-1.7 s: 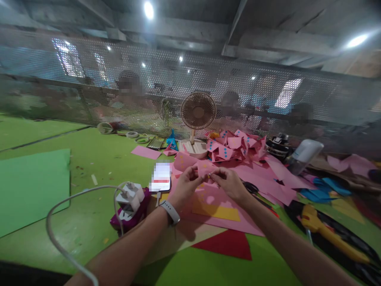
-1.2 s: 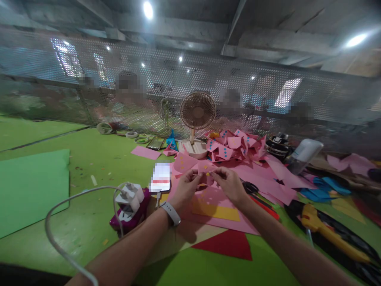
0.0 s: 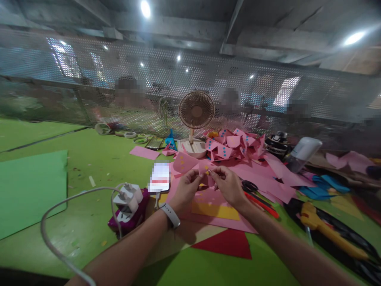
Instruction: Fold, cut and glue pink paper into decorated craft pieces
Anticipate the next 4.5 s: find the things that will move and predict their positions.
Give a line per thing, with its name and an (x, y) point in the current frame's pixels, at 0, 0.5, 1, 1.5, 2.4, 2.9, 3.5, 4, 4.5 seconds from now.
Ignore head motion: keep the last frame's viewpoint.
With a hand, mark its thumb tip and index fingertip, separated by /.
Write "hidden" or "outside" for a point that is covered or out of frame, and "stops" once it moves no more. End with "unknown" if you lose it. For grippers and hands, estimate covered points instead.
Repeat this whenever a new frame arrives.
left hand: (209, 174)/(208, 176) (209, 174)/(208, 175) (211, 176)/(209, 175) (210, 176)/(207, 176) (209, 175)/(209, 179) (211, 176)/(211, 176) (208, 174)/(207, 181) (207, 173)/(205, 183) (205, 170)/(204, 178)
right hand: (210, 171)/(210, 174) (210, 171)/(211, 174) (209, 172)/(210, 175) (212, 172)/(211, 172) (213, 170)/(213, 171) (214, 170)/(213, 171) (213, 170)/(213, 173) (212, 171)/(212, 175) (219, 163)/(218, 165)

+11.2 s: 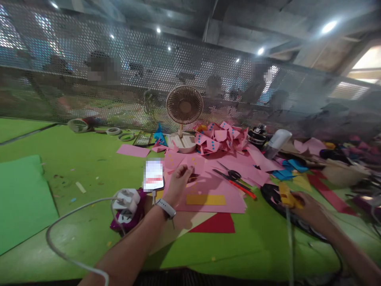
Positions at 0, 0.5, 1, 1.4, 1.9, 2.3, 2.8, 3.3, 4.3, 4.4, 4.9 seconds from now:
pink paper craft piece with yellow dots: (185, 163) (178, 161) (172, 159) (171, 159) (174, 161) (174, 160) (180, 163) (180, 164) (174, 163) stops
left hand: (195, 168)/(193, 172) (188, 164)/(187, 168) (183, 161)/(182, 165) (183, 162)/(182, 166) (186, 164)/(186, 169) (188, 165)/(184, 168) (195, 169)/(190, 170) (195, 170)/(189, 172) (189, 166)/(185, 168) (190, 167)/(185, 170) (192, 169)/(185, 173)
right hand: (285, 203)/(289, 197) (280, 193)/(280, 192) (194, 178)/(194, 179) (191, 177)/(190, 176) (199, 173)/(197, 176) (197, 170)/(197, 172) (197, 170)/(196, 171) (199, 172)/(198, 172) (200, 190)/(194, 193) (200, 187)/(196, 189) (201, 193)/(195, 193)

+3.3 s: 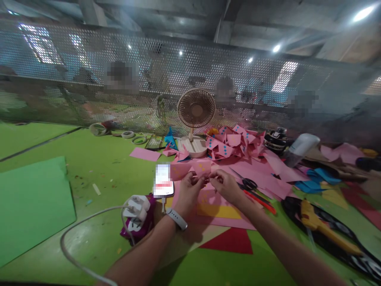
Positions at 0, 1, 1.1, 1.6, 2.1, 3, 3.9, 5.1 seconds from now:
left hand: (208, 177)/(200, 179) (201, 173)/(196, 174) (202, 174)/(197, 176) (204, 175)/(197, 179) (206, 176)/(198, 179) (203, 174)/(196, 178) (216, 182)/(205, 182) (216, 183)/(209, 182)
right hand: (211, 179)/(209, 179) (212, 199)/(206, 201) (212, 195)/(208, 197) (213, 202)/(207, 201) (210, 185)/(210, 187) (213, 202)/(208, 203) (215, 182)/(216, 183) (218, 182)/(218, 184)

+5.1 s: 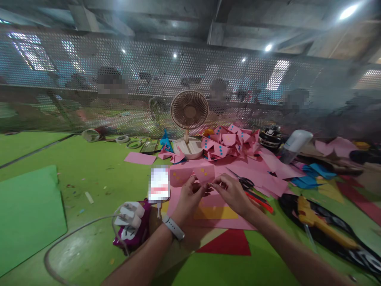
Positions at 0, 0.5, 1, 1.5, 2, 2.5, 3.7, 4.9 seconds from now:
pink paper craft piece with yellow dots: (192, 174) (195, 176) (195, 176) (196, 177) (196, 178) (196, 178) (189, 185) (227, 127)
left hand: (211, 185)/(204, 185) (208, 183)/(206, 190) (209, 184)/(206, 191) (211, 185)/(206, 192) (211, 185)/(210, 189) (212, 186)/(211, 187) (206, 183)/(205, 188) (198, 178)/(202, 182)
right hand: (213, 184)/(213, 186) (214, 183)/(215, 186) (214, 184)/(214, 187) (213, 185)/(213, 187) (213, 184)/(218, 176) (213, 183)/(216, 173) (212, 181)/(211, 178) (238, 129)/(238, 127)

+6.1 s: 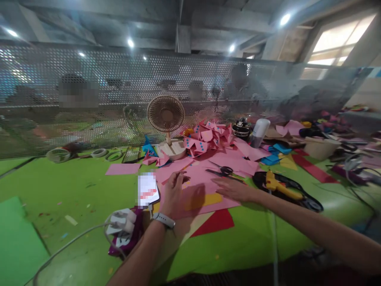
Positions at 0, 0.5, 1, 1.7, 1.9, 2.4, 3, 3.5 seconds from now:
yellow paper strip: (205, 200) (205, 200) (196, 203) (204, 174) (203, 168) (203, 167) (203, 167) (201, 162)
left hand: (183, 174)/(185, 173) (185, 172)/(183, 168) (193, 217)/(179, 198) (194, 232)/(180, 204) (194, 241)/(181, 207) (194, 245)/(181, 210) (191, 249)/(180, 212) (191, 247)/(180, 212)
right hand: (218, 190)/(212, 178) (212, 210)/(200, 194) (197, 221)/(182, 203) (189, 199)/(179, 184) (187, 188)/(180, 174) (205, 225)/(187, 206) (198, 186)/(192, 173) (196, 161)/(192, 157)

